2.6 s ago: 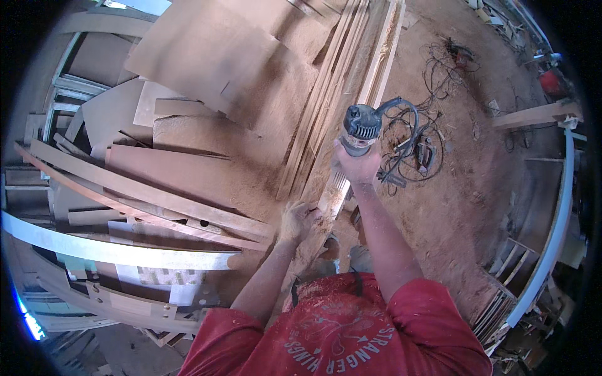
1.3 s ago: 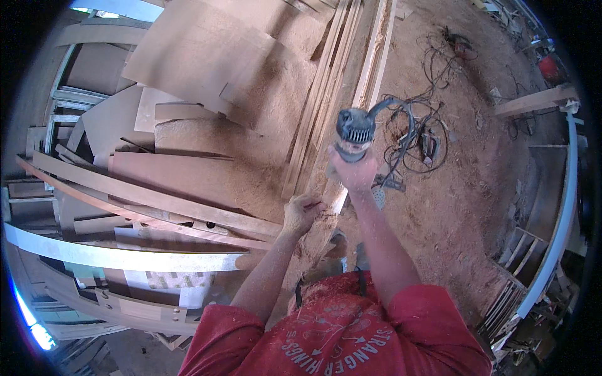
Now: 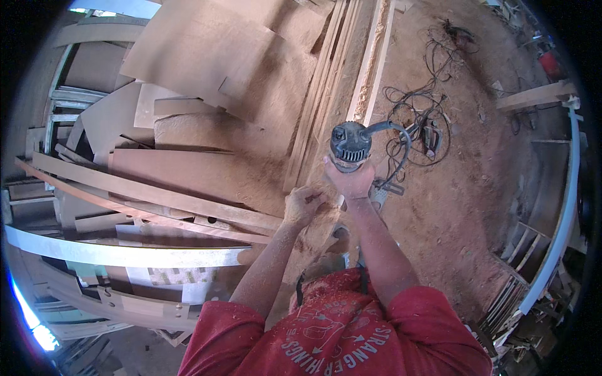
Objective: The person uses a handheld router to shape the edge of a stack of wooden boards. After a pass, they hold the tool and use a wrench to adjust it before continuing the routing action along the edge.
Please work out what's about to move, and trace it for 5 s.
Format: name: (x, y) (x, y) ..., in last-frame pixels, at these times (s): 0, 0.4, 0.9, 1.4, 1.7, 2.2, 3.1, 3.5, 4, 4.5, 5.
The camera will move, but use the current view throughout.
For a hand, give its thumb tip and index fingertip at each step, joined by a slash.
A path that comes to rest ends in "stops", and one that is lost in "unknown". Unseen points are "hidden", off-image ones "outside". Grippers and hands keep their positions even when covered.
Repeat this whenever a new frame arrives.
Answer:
corded handheld trim router: (350, 150) (348, 153) (350, 139) (340, 157) (350, 131) (347, 156) (351, 139) (348, 163) (352, 142) (349, 162) (348, 158)
right hand: (326, 160)/(343, 149) (328, 151)/(346, 137) (326, 148)/(346, 143) (324, 155)/(343, 142) (330, 133)/(350, 120) (325, 160)/(344, 152) (327, 150)/(347, 141) (325, 162)/(339, 150) (329, 145)/(345, 130) (324, 167)/(340, 152) (339, 152)/(343, 138)

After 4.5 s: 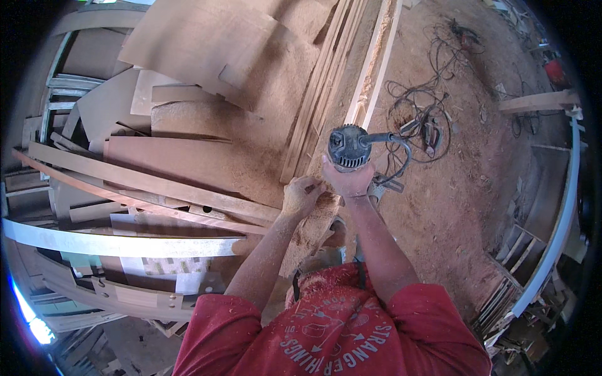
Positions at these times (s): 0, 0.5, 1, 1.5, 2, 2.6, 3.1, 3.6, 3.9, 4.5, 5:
corded handheld trim router: (349, 154) (349, 150) (349, 145) (345, 161) (353, 122) (346, 157) (370, 88) (379, 38) (360, 86) (338, 157) (379, 33)
left hand: (324, 188)/(319, 183) (323, 188)/(317, 184) (323, 187)/(318, 183) (322, 187)/(318, 182) (323, 185)/(319, 182) (321, 189)/(318, 185) (322, 191)/(318, 186) (319, 192)/(315, 189) (318, 192)/(314, 187) (316, 195)/(313, 196) (315, 201)/(311, 200)
right hand: (324, 158)/(341, 144) (339, 144)/(344, 130) (325, 151)/(344, 141) (323, 158)/(337, 144) (328, 135)/(348, 124) (339, 144)/(346, 135) (348, 91)/(363, 78) (357, 47)/(375, 42) (341, 84)/(357, 73) (338, 141)/(349, 128) (360, 36)/(374, 30)

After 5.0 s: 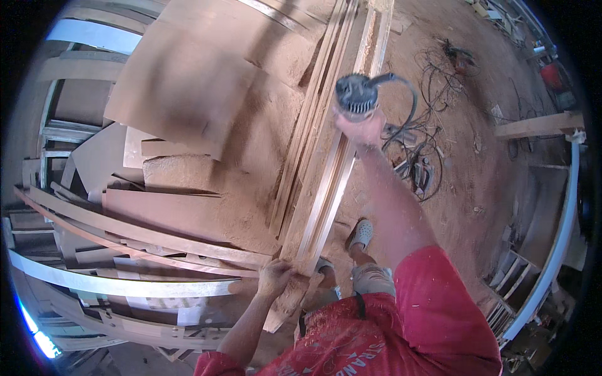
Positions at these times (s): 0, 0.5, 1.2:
corded handheld trim router: (357, 102) (371, 36) (344, 144)
right hand: (334, 109)/(352, 96) (351, 46)/(366, 37) (326, 136)/(337, 127)

